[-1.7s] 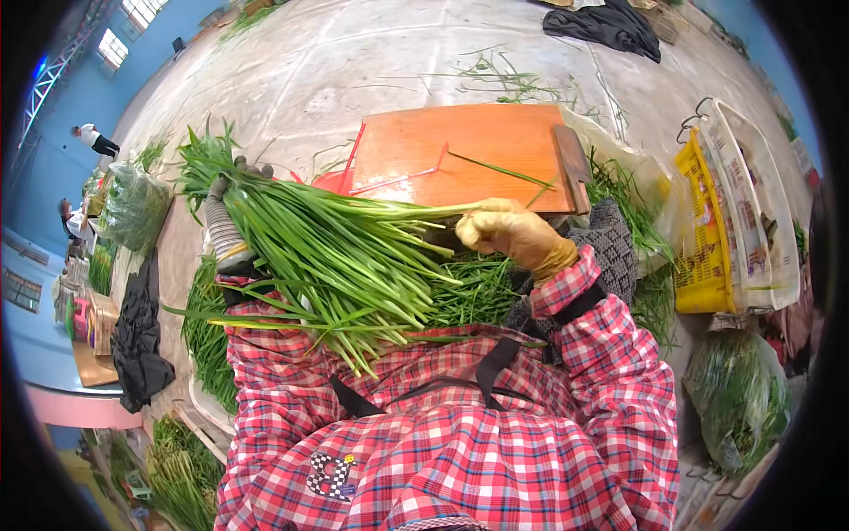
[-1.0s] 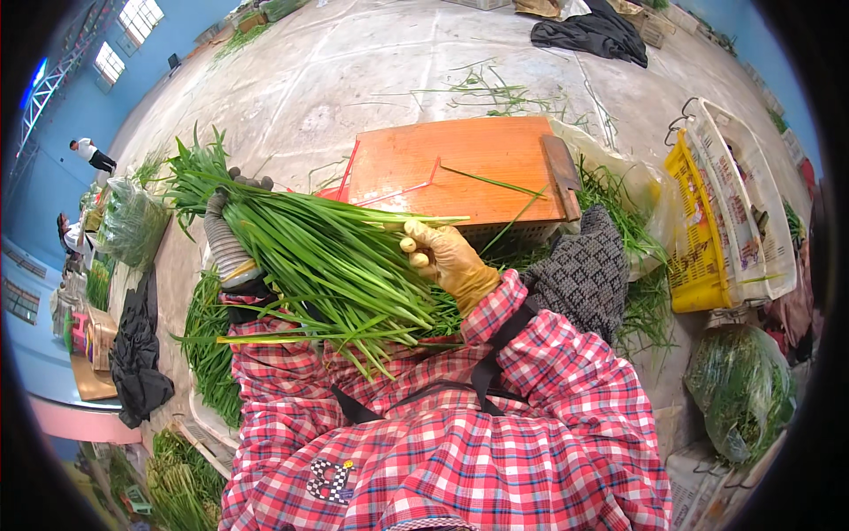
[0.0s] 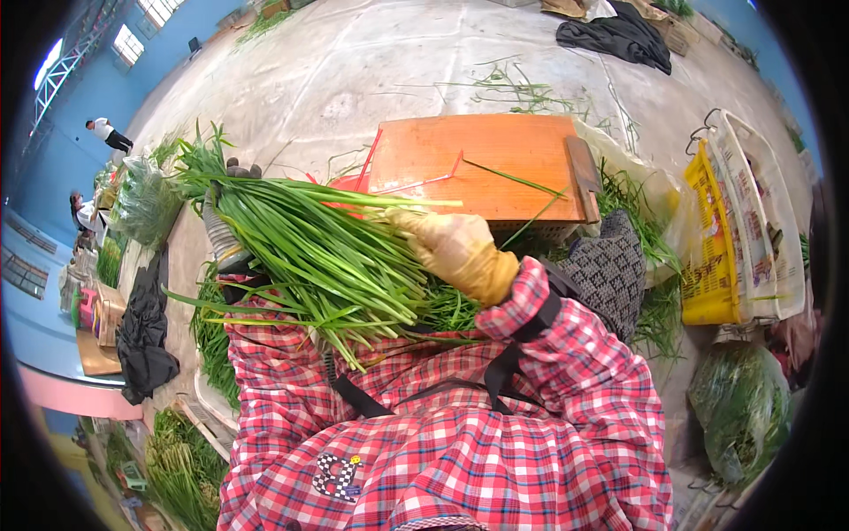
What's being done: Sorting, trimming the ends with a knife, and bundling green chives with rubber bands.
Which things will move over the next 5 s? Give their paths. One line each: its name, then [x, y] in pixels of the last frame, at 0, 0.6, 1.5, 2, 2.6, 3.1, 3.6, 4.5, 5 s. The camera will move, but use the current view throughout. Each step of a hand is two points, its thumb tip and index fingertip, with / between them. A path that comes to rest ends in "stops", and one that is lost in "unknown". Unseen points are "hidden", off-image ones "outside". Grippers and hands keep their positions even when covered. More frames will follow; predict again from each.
bunch of green chives: [308, 242] [314, 249] [302, 235] [309, 240] [304, 238] [293, 233] [289, 233] [298, 215] [290, 206]
left hand: [212, 179]/[231, 164] [218, 180]/[235, 172] [197, 188]/[212, 171] [205, 180]/[224, 162] [202, 186]/[218, 178] [198, 198]/[212, 189] [195, 205]/[210, 194] [197, 199]/[211, 183] [185, 204]/[201, 184]
right hand: [416, 241]/[401, 222] [478, 275]/[473, 259] [493, 317]/[491, 316] [398, 291]/[383, 278] [412, 305]/[408, 258] [494, 287]/[483, 240] [511, 293]/[505, 267] [381, 321]/[374, 269] [480, 290]/[465, 262]

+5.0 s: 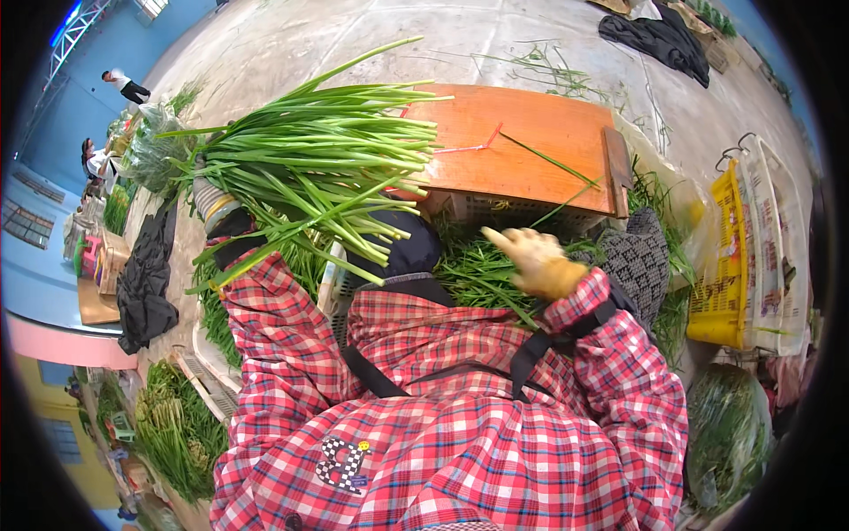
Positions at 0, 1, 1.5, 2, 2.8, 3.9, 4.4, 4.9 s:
bunch of green chives: [312, 159] [326, 176] [324, 181] [329, 179] [335, 176] [337, 177] [341, 189] [334, 189]
left hand: [199, 150]/[218, 131] [229, 156]/[250, 137] [226, 159]/[247, 141] [230, 155]/[250, 138] [226, 150]/[252, 130] [231, 158]/[252, 139] [237, 158]/[259, 140] [219, 158]/[239, 140]
right hand: [504, 269]/[493, 238] [411, 229]/[395, 211] [451, 219]/[422, 193] [442, 245]/[432, 240] [447, 190]/[424, 193] [428, 217]/[426, 198] [454, 213]/[453, 212] [538, 260]/[540, 250]

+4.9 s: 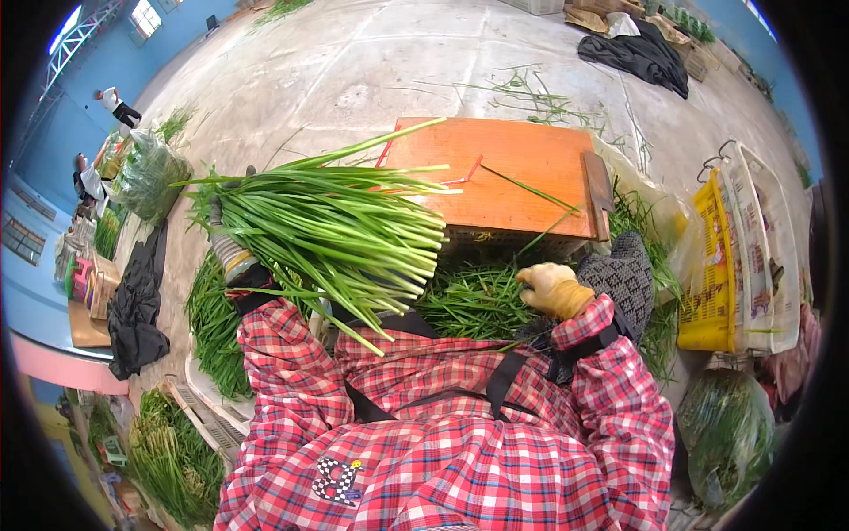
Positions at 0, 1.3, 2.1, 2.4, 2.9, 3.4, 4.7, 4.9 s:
bunch of green chives: [325, 226] [348, 187] [426, 156] [519, 167] [596, 147] [481, 250] [539, 256] [534, 281]
left hand: [214, 193]/[233, 176] [272, 127]/[287, 116] [400, 123]/[448, 82] [510, 133]/[517, 126] [429, 76]/[465, 84] [434, 175]/[514, 160] [496, 299]/[519, 281] [493, 322]/[514, 310]
right hand: [522, 289]/[525, 278] [532, 220]/[534, 197] [390, 187]/[458, 63] [499, 127]/[542, 54] [614, 56]/[609, 51] [493, 226]/[475, 197] [636, 311]/[624, 285] [629, 321]/[623, 301]

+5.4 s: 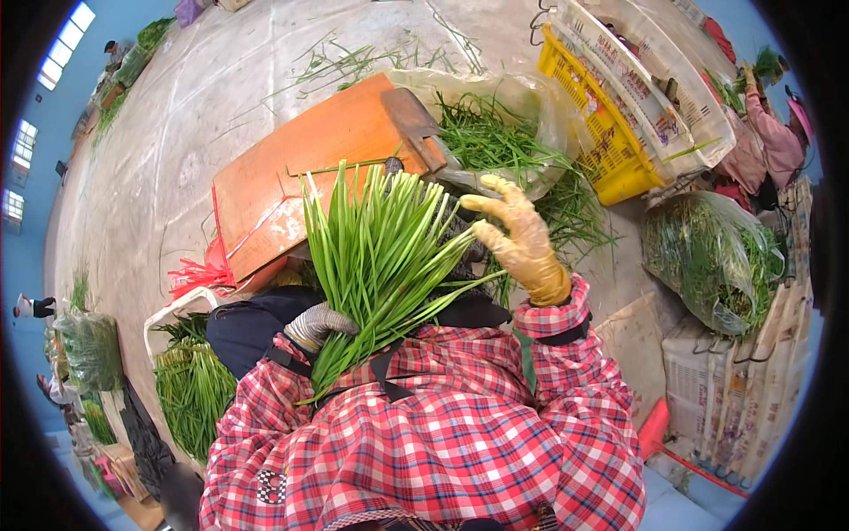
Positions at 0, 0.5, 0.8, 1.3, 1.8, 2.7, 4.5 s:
bunch of green chives: [378, 265] [380, 268] [381, 271] [381, 270] [379, 277] [379, 274] [399, 277]
left hand: [354, 331]/[378, 303] [369, 338]/[380, 304] [372, 340]/[379, 301] [371, 338]/[383, 305] [353, 318]/[377, 308] [359, 322]/[374, 297] [384, 326]/[393, 307]
right hand: [479, 227]/[474, 203] [451, 235]/[445, 225] [535, 143]/[537, 135] [445, 222]/[430, 202] [443, 228]/[439, 222] [489, 183]/[486, 175] [407, 134]/[415, 130]

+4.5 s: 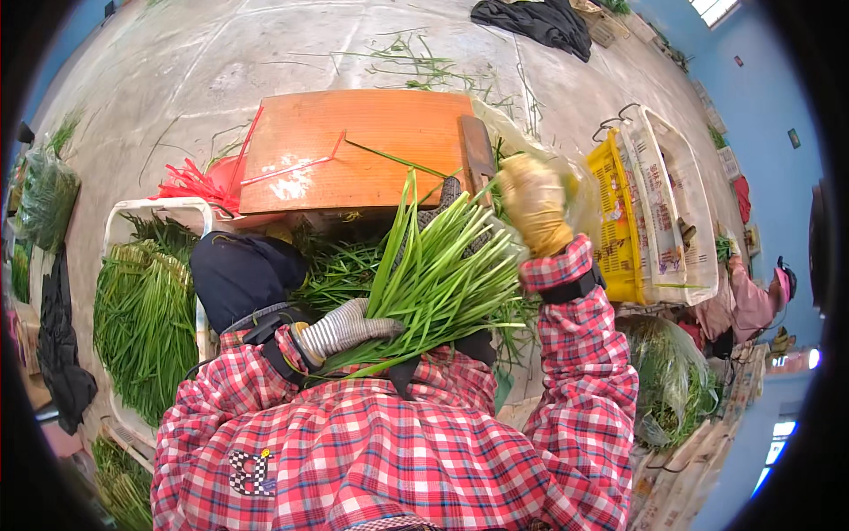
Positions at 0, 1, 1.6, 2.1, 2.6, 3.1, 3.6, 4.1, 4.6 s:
bunch of green chives: [427, 289] [434, 294] [435, 296] [419, 293] [403, 283] [392, 285] stops
left hand: [399, 329]/[405, 313] [400, 330]/[405, 322] [400, 332]/[408, 324] [378, 309]/[390, 313] [357, 296]/[377, 306] [352, 286]/[373, 295] [346, 280]/[366, 287] stops
right hand: [501, 174]/[506, 174] [472, 184]/[451, 168] [462, 185]/[464, 177] [500, 241]/[495, 213] [523, 335]/[508, 307] [541, 303]/[561, 287] [499, 326]/[493, 337] [499, 319]/[512, 297] [616, 325]/[611, 308]

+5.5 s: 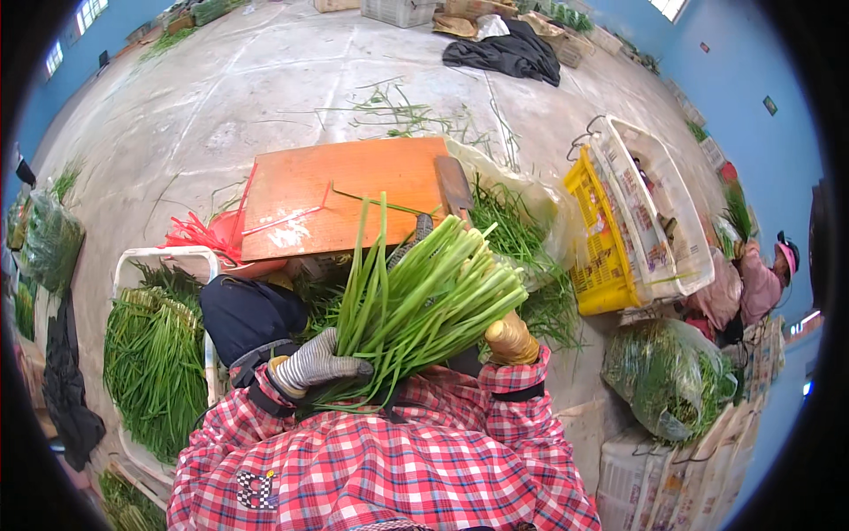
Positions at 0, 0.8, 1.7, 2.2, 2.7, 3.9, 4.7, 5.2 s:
bunch of green chives: [414, 305] [363, 298] [391, 302] [391, 294] [386, 315] [395, 321] [540, 216] [438, 233]
left hand: [365, 365]/[381, 335] [313, 325]/[349, 322] [374, 367]/[383, 339] [383, 354]/[366, 273] [389, 312]/[391, 273] [375, 212]/[368, 191] [293, 276]/[314, 294] [407, 228]/[459, 243]
right hand: [495, 329]/[465, 258] [495, 311]/[481, 266] [440, 252]/[453, 173] [432, 236]/[428, 185] [430, 242]/[429, 197] [475, 245]/[473, 215] [648, 136]/[664, 104] [376, 321]/[326, 317]

